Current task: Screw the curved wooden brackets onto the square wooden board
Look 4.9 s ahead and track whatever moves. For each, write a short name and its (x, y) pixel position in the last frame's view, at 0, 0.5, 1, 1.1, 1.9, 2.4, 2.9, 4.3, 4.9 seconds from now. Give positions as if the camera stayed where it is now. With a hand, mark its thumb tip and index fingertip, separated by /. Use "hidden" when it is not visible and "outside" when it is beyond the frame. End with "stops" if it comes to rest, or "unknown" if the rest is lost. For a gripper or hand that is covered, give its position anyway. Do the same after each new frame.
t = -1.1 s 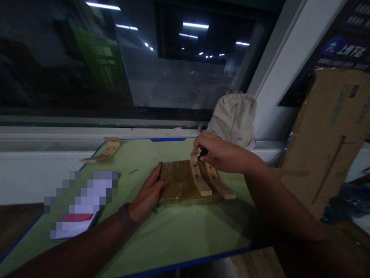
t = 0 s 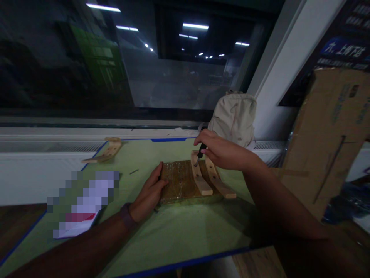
left hand: (166, 178)/(162, 163) (166, 178)/(162, 163) (167, 179)/(164, 162) (168, 179)/(165, 161) (153, 172)/(150, 156) (163, 167)/(163, 152) (165, 175)/(176, 167) (168, 179)/(178, 170) (169, 179)/(178, 172)
right hand: (201, 150)/(194, 147) (201, 148)/(195, 145) (196, 151)/(201, 150) (197, 151)/(199, 148) (198, 152)/(194, 144) (197, 152)/(192, 149) (204, 152)/(205, 153) (192, 149)/(196, 146) (195, 144)/(202, 147)

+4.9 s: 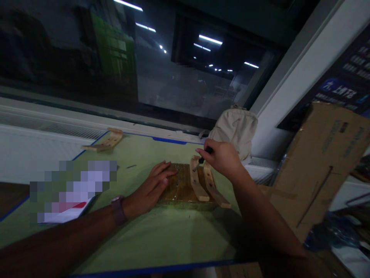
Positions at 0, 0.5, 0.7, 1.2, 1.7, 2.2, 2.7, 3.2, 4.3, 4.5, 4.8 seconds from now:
small black-handled screwdriver: (205, 154) (206, 153) (203, 158) (203, 154) (203, 154) (201, 153) (199, 154) (198, 158) (197, 158) (196, 155) (199, 157)
right hand: (197, 150)/(204, 154) (199, 153)/(205, 152) (196, 152)/(203, 155) (196, 150)/(202, 152) (196, 154)/(200, 151) (194, 154)/(196, 149) (192, 156)/(190, 148) (199, 154)/(187, 143) (199, 155)/(190, 143) (196, 154)/(186, 143) (190, 158)/(195, 158)

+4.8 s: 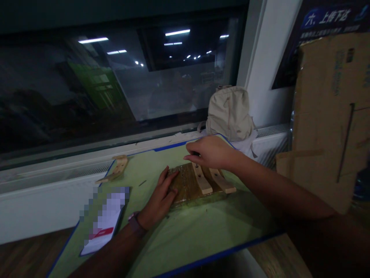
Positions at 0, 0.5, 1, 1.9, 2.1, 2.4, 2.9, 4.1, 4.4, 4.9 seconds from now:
small black-handled screwdriver: (194, 154) (194, 150) (191, 152) (201, 149) (198, 153) (196, 149) (196, 151) (198, 151) (195, 151) (199, 153)
right hand: (185, 158)/(191, 156) (191, 155)/(188, 150) (190, 150)/(179, 144) (191, 153)/(201, 151) (195, 160)/(192, 157) (191, 155)/(194, 150) (196, 157)/(193, 155) (192, 154)/(194, 152) (192, 153)/(188, 151) (192, 158)/(192, 152)

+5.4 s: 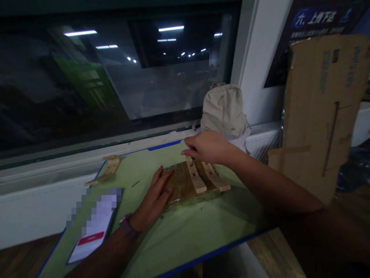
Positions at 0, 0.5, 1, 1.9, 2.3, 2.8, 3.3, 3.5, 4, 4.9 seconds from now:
small black-handled screwdriver: (192, 151) (192, 148) (185, 149) (184, 150) (191, 147) (190, 150) (187, 153) (194, 145) (189, 148) (194, 149)
right hand: (184, 153)/(190, 149) (183, 151)/(188, 146) (184, 152)/(176, 147) (181, 145)/(170, 141) (181, 144)/(184, 143) (188, 155)/(185, 152) (186, 154)/(175, 150) (186, 146)/(190, 142) (193, 149)/(183, 147) (184, 147)/(188, 146)

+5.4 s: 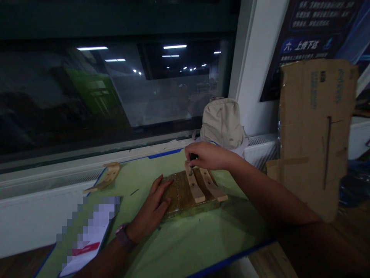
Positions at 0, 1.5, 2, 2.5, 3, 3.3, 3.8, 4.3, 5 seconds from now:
small black-handled screwdriver: (193, 158) (189, 160) (193, 159) (192, 158) (194, 156) (187, 162) (189, 160) (201, 164) (201, 162)
left hand: (166, 197)/(172, 182) (168, 198)/(173, 182) (167, 198)/(173, 182) (168, 198)/(173, 182) (170, 199)/(174, 181) (169, 199)/(174, 181) (169, 199)/(174, 183) (173, 204)/(179, 189) (172, 206)/(177, 188)
right hand: (190, 164)/(190, 163) (185, 162)/(179, 156) (185, 159)/(189, 158) (185, 157)/(188, 156) (185, 157)/(192, 157) (185, 165)/(177, 163) (185, 161)/(185, 162) (196, 163)/(198, 163) (202, 164)/(197, 151)

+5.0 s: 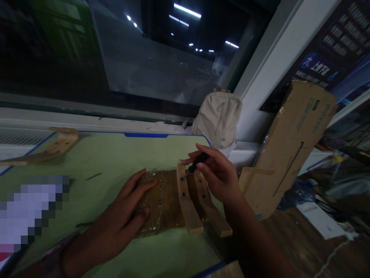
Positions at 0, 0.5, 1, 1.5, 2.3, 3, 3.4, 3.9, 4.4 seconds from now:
right hand: (198, 165)/(196, 147) (198, 169)/(192, 144) (200, 164)/(192, 151) (200, 162)/(195, 150) (198, 163)/(202, 152) (201, 164)/(200, 155) (200, 162)/(205, 154) (200, 163)/(204, 156) (198, 170)/(192, 161)

